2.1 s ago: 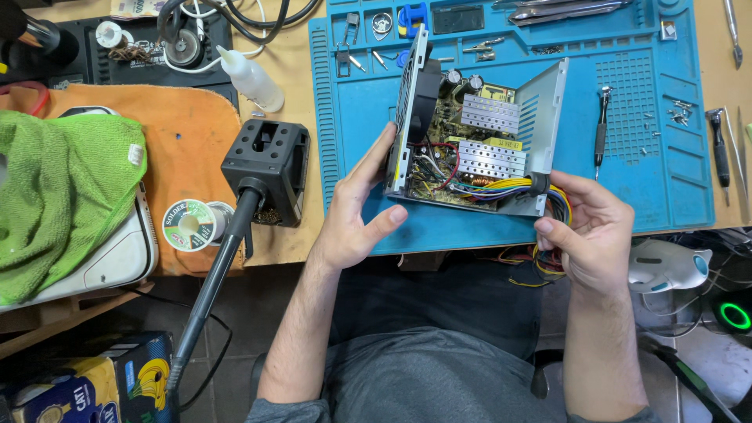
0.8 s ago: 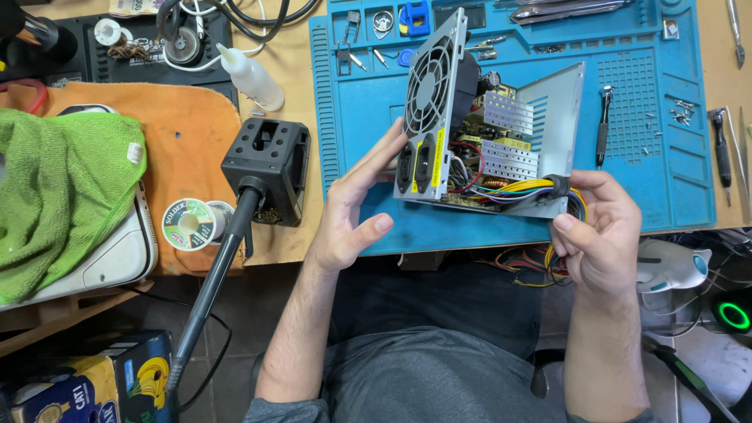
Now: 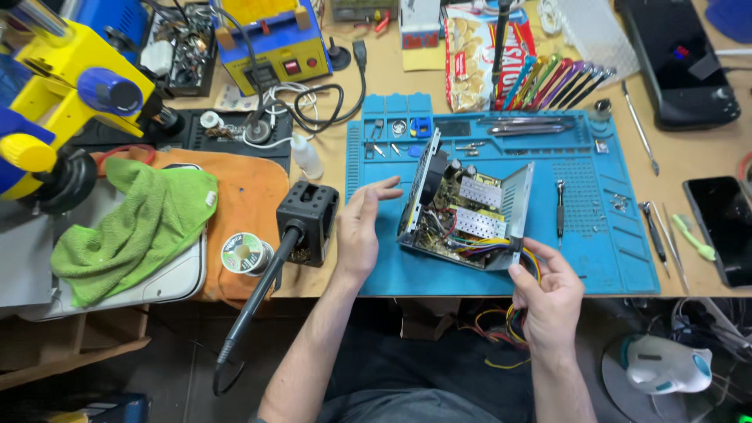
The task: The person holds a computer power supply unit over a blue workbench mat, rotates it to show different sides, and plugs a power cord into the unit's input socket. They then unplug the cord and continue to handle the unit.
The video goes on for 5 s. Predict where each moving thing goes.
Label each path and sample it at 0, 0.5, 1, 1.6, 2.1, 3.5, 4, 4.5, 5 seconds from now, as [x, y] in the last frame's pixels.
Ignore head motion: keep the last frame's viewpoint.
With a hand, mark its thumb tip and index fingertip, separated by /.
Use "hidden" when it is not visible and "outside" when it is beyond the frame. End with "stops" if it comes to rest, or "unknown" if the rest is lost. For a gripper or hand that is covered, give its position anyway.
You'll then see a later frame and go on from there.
open metal computer power supply unit: [466, 209] [471, 214] [471, 211] [482, 210] [486, 212] [483, 225] stops
black power cord with plug: [358, 56] [358, 56] [348, 116] [380, 159] [353, 219] [366, 258] [384, 253] [393, 243] [398, 238]
left hand: [371, 196]/[405, 201] [391, 99]/[387, 88] [377, 78]/[366, 61] [398, 169]/[404, 140] [386, 226]/[382, 205] [397, 269]/[390, 255] [405, 266]/[398, 254] [405, 257]/[399, 249] [404, 256]/[399, 249]
right hand: [515, 270]/[526, 249] [525, 272]/[531, 248] [526, 270]/[529, 246] [537, 280]/[538, 251] [539, 281]/[542, 256] [546, 275]/[551, 245] [540, 274]/[542, 251] [535, 276]/[538, 252] [532, 277]/[537, 253]

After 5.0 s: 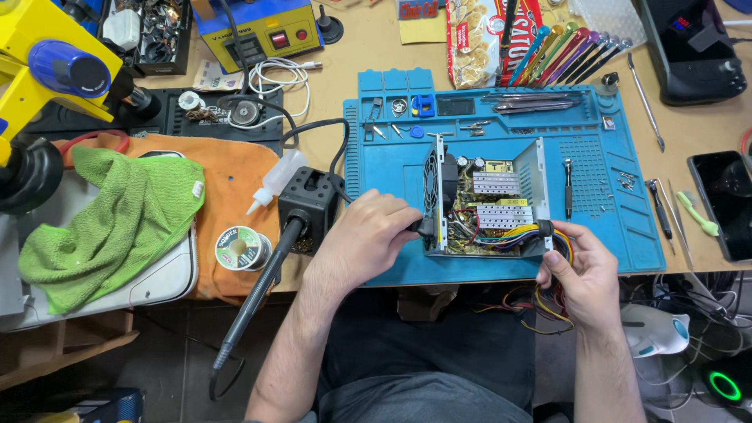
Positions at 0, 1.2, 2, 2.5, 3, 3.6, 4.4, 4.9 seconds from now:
open metal computer power supply unit: [489, 202] [488, 198] [490, 198] [494, 200] [473, 275] [462, 265] [495, 211] [492, 189]
black power cord with plug: [423, 226] [422, 220] [422, 216] [421, 219] [413, 239] [387, 266] [419, 225] [426, 217]
left hand: [416, 240]/[412, 233] [414, 234]/[415, 225] [445, 254]/[410, 206] [448, 251]/[411, 214] [402, 223]/[405, 222] [379, 254]/[381, 250] [441, 239]/[406, 223] [443, 233]/[412, 217]
right hand: [549, 257]/[551, 232] [546, 257]/[550, 234] [559, 261]/[547, 228] [560, 273]/[554, 250] [556, 307]/[533, 309] [552, 333]/[542, 297] [576, 289]/[562, 266] unknown

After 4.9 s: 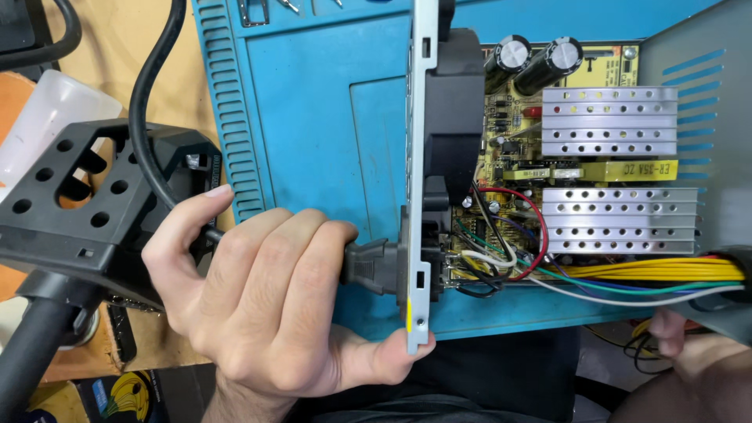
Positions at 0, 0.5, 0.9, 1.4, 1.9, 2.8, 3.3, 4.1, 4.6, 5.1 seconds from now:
open metal computer power supply unit: [570, 176] [574, 173] [568, 175] [571, 174] [576, 173] [533, 194] [525, 198] [526, 196] [541, 184] [537, 178]
black power cord with plug: [374, 266] [371, 264] [369, 266] [369, 267] [370, 267] [328, 283] [318, 286] [325, 282] [334, 267] [344, 261]
left hand: [415, 348]/[346, 247] [414, 352]/[343, 243] [412, 353]/[341, 245] [411, 352]/[340, 247] [408, 351]/[342, 246] [395, 364]/[316, 247] [379, 366]/[304, 251] [382, 370]/[301, 259] [390, 359]/[306, 253] [419, 375]/[321, 245]

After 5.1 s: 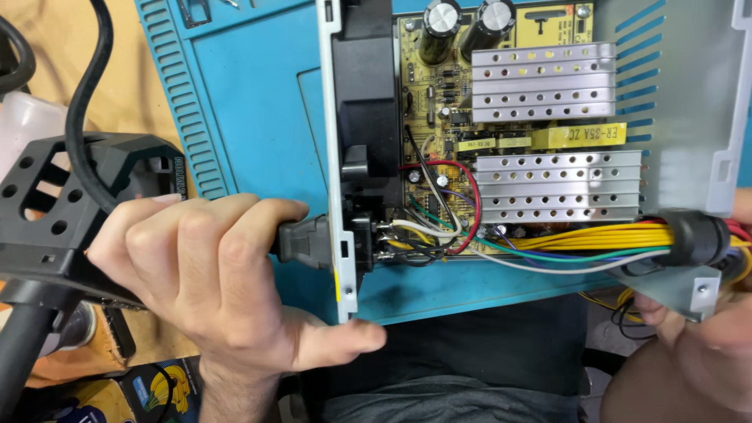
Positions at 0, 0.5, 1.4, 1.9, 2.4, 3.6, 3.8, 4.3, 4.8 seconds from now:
open metal computer power supply unit: [523, 147] [510, 145] [531, 131] [519, 137] [518, 137] [508, 173] [510, 197] [507, 212] [448, 201]
black power cord with plug: [304, 242] [303, 255] [287, 263] [265, 272] [279, 266] [307, 255] [321, 261] [326, 267] [298, 269]
left hand: [377, 349]/[287, 229] [345, 356]/[293, 225] [309, 374]/[276, 237] [260, 377]/[259, 243] [291, 362]/[269, 238] [368, 326]/[303, 220] [308, 224]/[306, 217] [307, 221]/[318, 226] [278, 249]/[297, 235]
right hand: [705, 335]/[683, 218] [709, 260]/[656, 240] [702, 255]/[710, 284] [693, 257]/[713, 251] outside/[734, 316] [594, 329]/[617, 229] [627, 312]/[610, 235] [606, 305]/[577, 261] [589, 315]/[575, 253]

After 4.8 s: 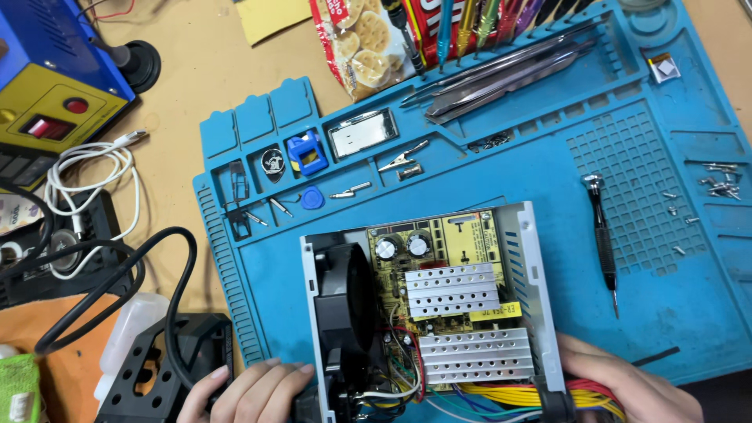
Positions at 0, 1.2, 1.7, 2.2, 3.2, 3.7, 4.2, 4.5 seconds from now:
open metal computer power supply unit: [435, 315] [483, 302] [443, 312] [472, 301] [489, 345] [500, 349] stops
black power cord with plug: [308, 405] [316, 406] [303, 413] outside outside stops
left hand: [292, 392]/[307, 374] outside/[313, 380] outside/[297, 397] outside outside outside outside outside
right hand: [569, 418]/[547, 357] [611, 331]/[577, 339] [586, 414]/[576, 326] outside/[580, 352] outside/[618, 378] outside/[620, 397] outside/[616, 382] outside/[623, 377]

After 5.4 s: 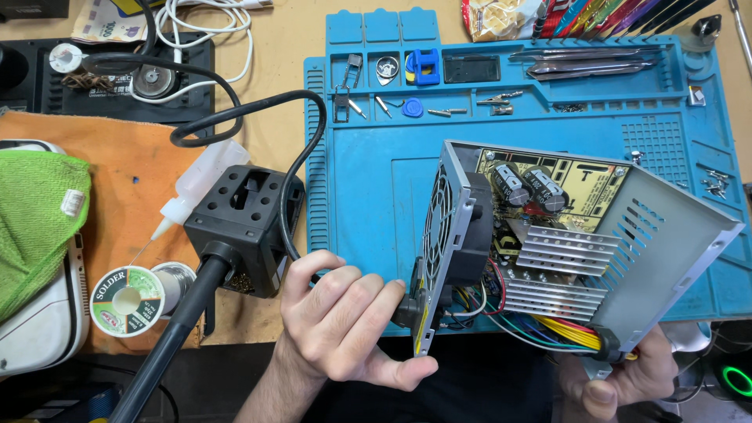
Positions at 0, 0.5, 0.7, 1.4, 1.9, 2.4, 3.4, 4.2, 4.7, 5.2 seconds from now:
open metal computer power supply unit: [564, 251] [563, 250] [561, 250] [559, 251] [560, 251] [553, 255] [540, 256] [558, 247] [539, 244] [536, 244]
left hand: [434, 380]/[397, 298] [434, 378]/[397, 296] [434, 378]/[397, 296] [433, 378]/[399, 297] [436, 378]/[399, 297] [439, 373]/[402, 297] [442, 369]/[403, 295] [433, 375]/[398, 298] [423, 375]/[392, 302] [416, 375]/[389, 301]
right hand: [609, 390]/[634, 319] [608, 388]/[632, 318] [607, 386]/[628, 319] [606, 384]/[617, 325] [609, 388]/[623, 321] [602, 393]/[613, 327] [598, 401]/[598, 340] [614, 384]/[631, 348] [620, 349]/[636, 320] [614, 366]/[639, 324]

